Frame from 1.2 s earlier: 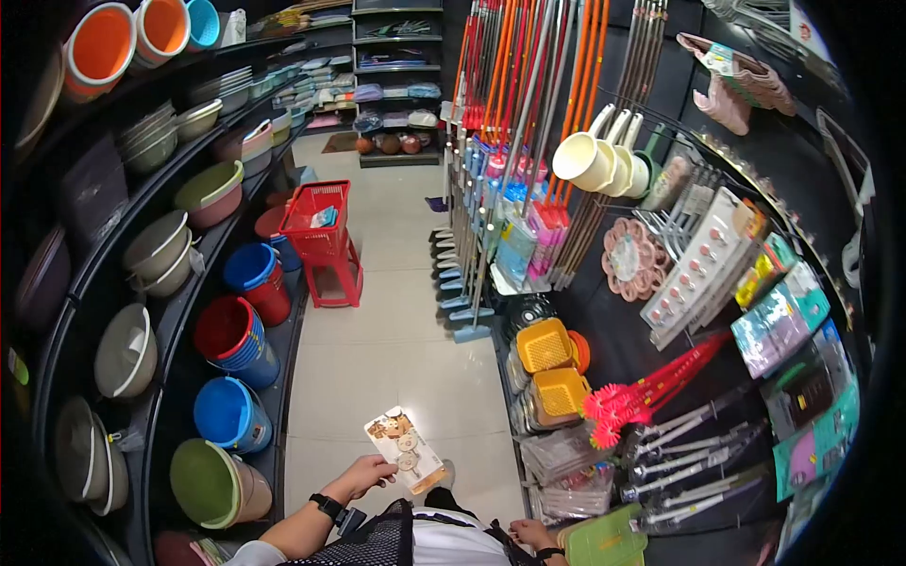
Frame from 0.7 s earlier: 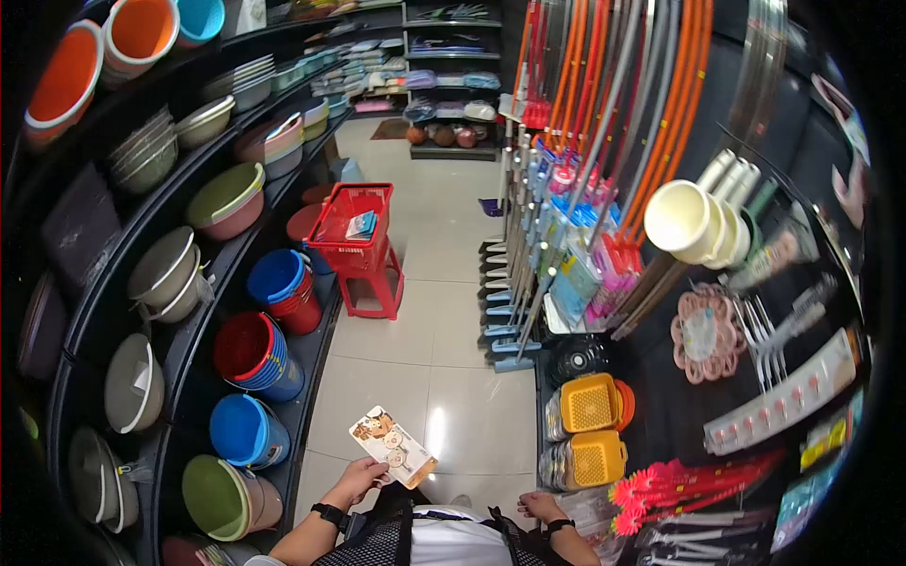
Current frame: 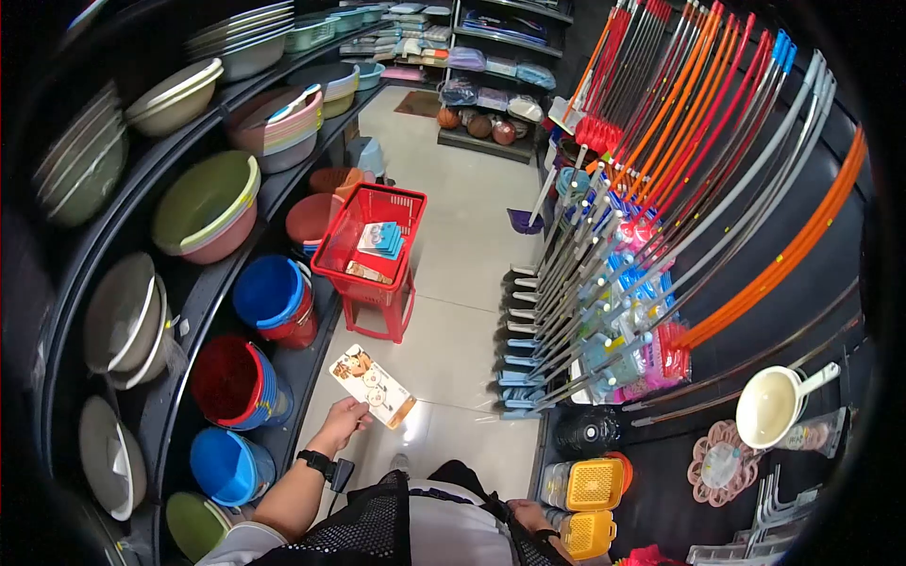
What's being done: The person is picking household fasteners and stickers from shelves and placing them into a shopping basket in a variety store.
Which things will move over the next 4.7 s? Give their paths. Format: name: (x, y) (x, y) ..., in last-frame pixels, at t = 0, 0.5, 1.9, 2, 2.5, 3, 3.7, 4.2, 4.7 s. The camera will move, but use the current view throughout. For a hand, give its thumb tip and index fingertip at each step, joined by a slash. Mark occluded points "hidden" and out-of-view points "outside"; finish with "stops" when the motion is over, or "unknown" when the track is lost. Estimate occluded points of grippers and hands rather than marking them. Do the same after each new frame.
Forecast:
cartoon adhesive hook card: (372, 386) (364, 253) (354, 235) (354, 231) (372, 218) hidden hidden hidden hidden
left hand: (368, 408)/(371, 407) (359, 277)/(362, 279) (355, 247)/(359, 248) (356, 246)/(358, 247) (388, 236)/(388, 238) (474, 379)/(468, 379) (534, 528)/(533, 528) outside outside
right hand: (511, 505)/(506, 502) (508, 402)/(505, 403) (457, 301)/(455, 309) (455, 307)/(453, 314) (452, 356)/(447, 355) (446, 503)/(438, 500) outside outside outside

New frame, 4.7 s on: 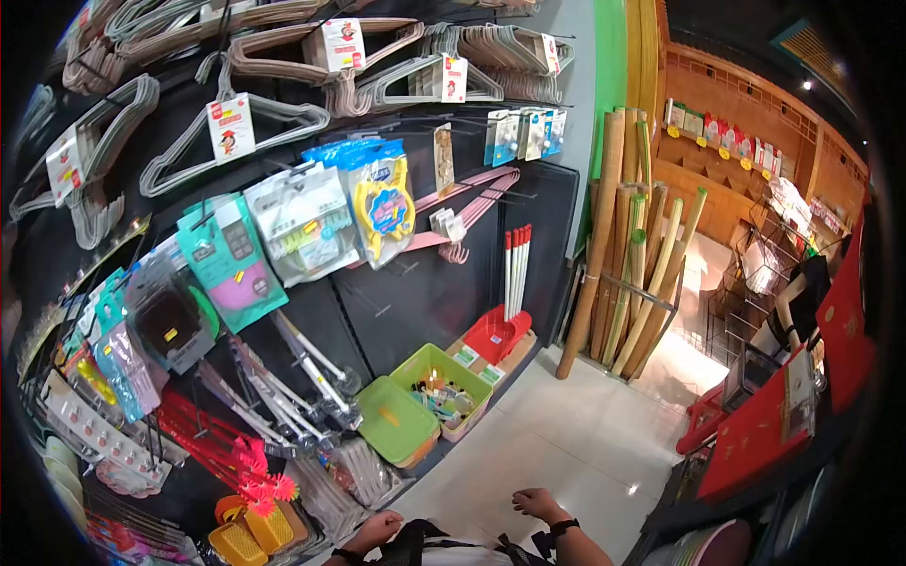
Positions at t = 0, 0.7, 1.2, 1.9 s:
cartoon adhesive hook card: (443, 157) (443, 157) (443, 157) (462, 160)
left hand: (398, 525)/(401, 522) (449, 354)/(450, 352) (474, 218)/(463, 208) (476, 162)/(472, 159)
right hand: (518, 495)/(515, 497) (510, 329)/(506, 331) (482, 177)/(477, 174) (485, 161)/(482, 161)

